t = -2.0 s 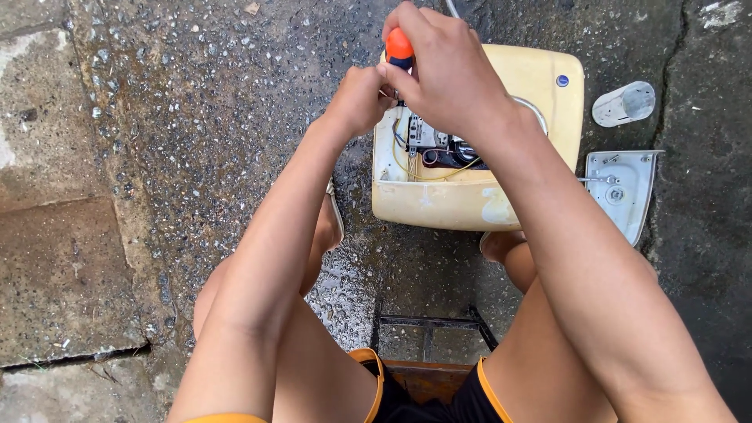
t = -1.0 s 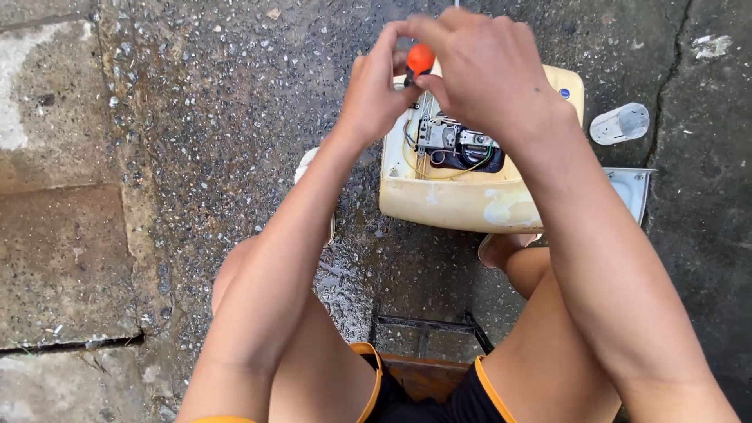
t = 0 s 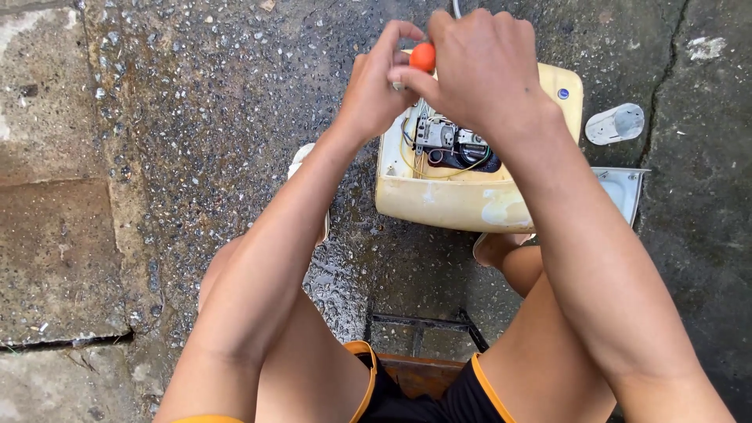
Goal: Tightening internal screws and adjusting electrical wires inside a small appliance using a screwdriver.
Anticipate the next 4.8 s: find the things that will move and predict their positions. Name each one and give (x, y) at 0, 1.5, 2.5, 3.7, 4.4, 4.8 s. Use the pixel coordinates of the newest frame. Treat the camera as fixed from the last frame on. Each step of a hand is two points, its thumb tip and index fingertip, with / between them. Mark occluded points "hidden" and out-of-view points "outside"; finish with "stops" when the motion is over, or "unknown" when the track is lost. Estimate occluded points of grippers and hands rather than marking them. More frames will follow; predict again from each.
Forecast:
left hand: (413, 89)/(421, 40) (411, 90)/(417, 47) (408, 90)/(421, 45) (418, 94)/(421, 54) (415, 93)/(427, 50) (420, 89)/(430, 53)

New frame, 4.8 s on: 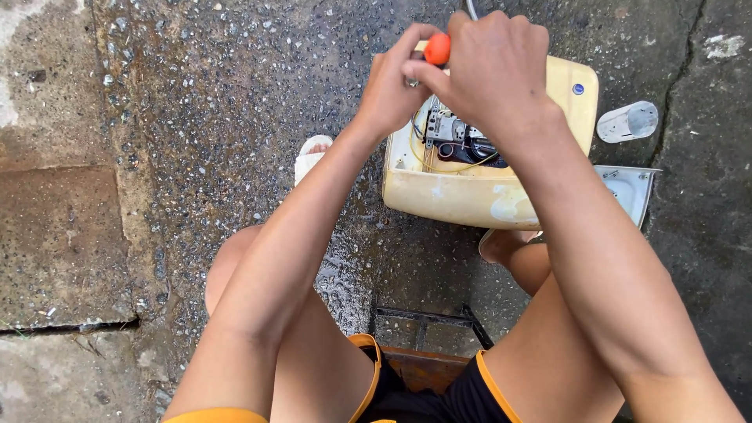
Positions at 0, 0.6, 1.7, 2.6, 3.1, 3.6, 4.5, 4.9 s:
orange and blue screwdriver: (437, 52) (424, 54) (428, 63) (421, 76) (425, 77) (417, 74) hidden hidden
left hand: (430, 81)/(442, 44) (414, 86)/(438, 32) (392, 75)/(415, 9) unknown
right hand: (411, 62)/(457, 43) (407, 74)/(447, 41) (412, 64)/(443, 48) (426, 73)/(439, 45) (425, 69)/(442, 50) (418, 54)/(443, 50) (436, 59)/(449, 58) (419, 58)/(424, 57)

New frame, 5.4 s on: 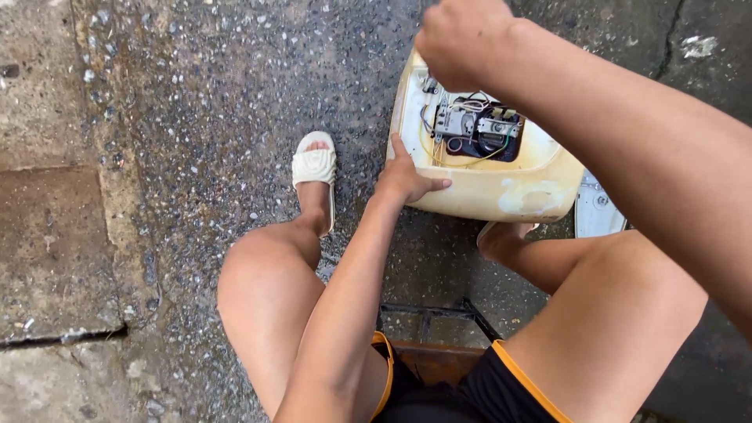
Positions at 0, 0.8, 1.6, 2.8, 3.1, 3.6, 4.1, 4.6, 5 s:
orange and blue screwdriver: hidden (441, 73) hidden (666, 111) (668, 102) (642, 92) (613, 87) outside (711, 202)
yellow-green wire: (482, 160) (482, 160) (482, 160) (479, 133) (485, 77) (430, 76) (467, 173) (463, 164) (463, 164)
left hand: (450, 184)/(390, 133) (449, 185)/(390, 132) (448, 184)/(390, 131) (479, 127)/(461, 136) (466, 86)/(472, 97) (439, 97)/(436, 105) (432, 160)/(438, 152) (455, 127)/(456, 124) (592, 151)/(607, 147)
right hand: (439, 56)/(447, 56) (439, 57)/(453, 77) (434, 68)/(439, 57) (679, 118)/(683, 123) (679, 111)/(686, 119) (657, 104)/(664, 108) (628, 100)/(640, 96) outside (695, 188)/(675, 192)

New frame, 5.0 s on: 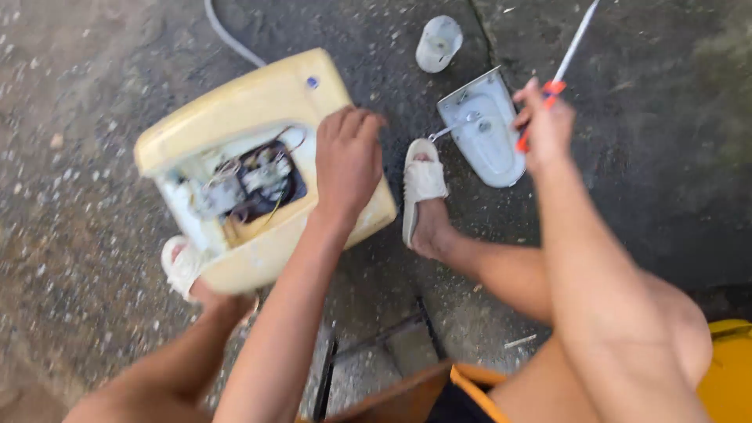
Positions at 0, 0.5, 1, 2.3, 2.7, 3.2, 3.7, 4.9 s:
orange and blue screwdriver: (552, 92) (510, 84) (477, 104) (482, 100) (522, 104) (595, 189) (321, 91) (269, 130)
left hand: (371, 138)/(382, 125) (444, 124)/(445, 122) (455, 113)/(452, 110) (452, 119)/(451, 119) (455, 123)/(451, 125) (406, 127)/(404, 113) (36, 232)/(48, 222) (120, 219)/(124, 215)
right hand: (528, 86)/(515, 100) (486, 97)/(489, 96) (468, 108)/(474, 109) (471, 104)/(474, 108) (494, 109)/(497, 106) (553, 178)/(563, 178) (268, 133)/(277, 123) (269, 155)/(272, 156)

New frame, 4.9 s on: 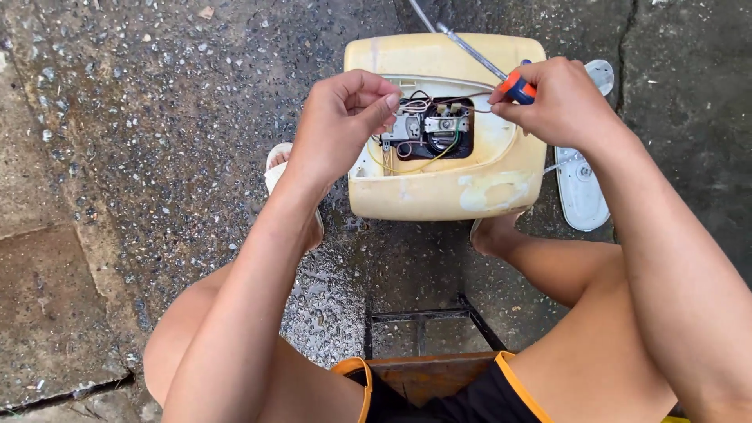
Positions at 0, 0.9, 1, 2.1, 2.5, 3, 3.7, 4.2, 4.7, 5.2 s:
orange and blue screwdriver: (512, 85) (516, 70) (512, 67) (511, 46) (510, 48) (501, 48) (508, 47) (508, 46) (514, 52) (498, 63)
small screw: hidden (460, 81) (454, 81) (460, 63) (461, 63) (453, 66) (459, 65) (460, 64) (467, 71) (457, 79)
left hand: (396, 100)/(398, 99) (462, 95)/(450, 80) (459, 96)/(444, 82) (367, 131)/(357, 128) (372, 126)/(361, 122) (372, 126)/(369, 117) (369, 131)/(371, 128) (370, 137)/(370, 130) (360, 130)/(369, 128) (362, 131)/(373, 128)
right hand: (497, 106)/(496, 108) (466, 89)/(475, 88) (458, 88)/(470, 85) (465, 67)/(472, 65) (467, 70)/(472, 70) (460, 71)/(464, 70) (468, 71)/(472, 71) (468, 68)/(473, 69) (476, 74)/(480, 75) (464, 84)/(467, 85)

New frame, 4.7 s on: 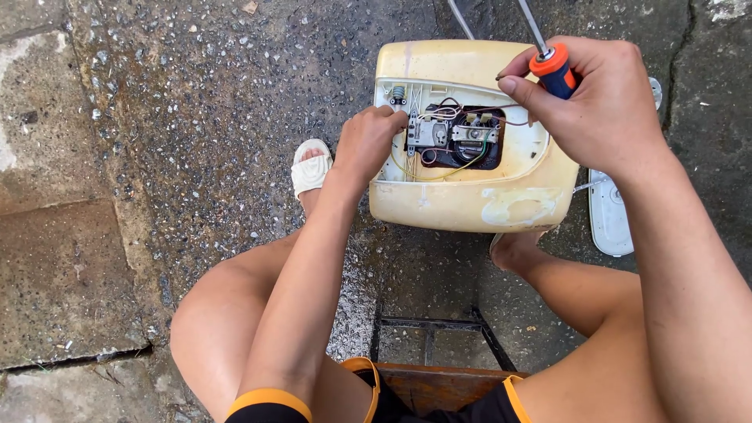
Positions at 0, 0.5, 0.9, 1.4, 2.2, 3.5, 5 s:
orange and blue screwdriver: (550, 62) (532, 73) (457, 105) (419, 121) (419, 128) (477, 122) hidden
small screw: (498, 79) (487, 87) hidden hidden hidden (412, 124) hidden
left hand: (386, 131)/(395, 129) (388, 131)/(399, 129) (403, 129)/(404, 115) (380, 127)/(378, 113) (376, 125)/(374, 119) (415, 129)/(411, 125) (411, 130)/(413, 121)
right hand: (508, 83)/(512, 83) (494, 92)/(497, 93) (456, 120)/(454, 116) (426, 129)/(424, 125) (433, 127)/(432, 126) (489, 132)/(478, 119) (424, 92)/(421, 91)

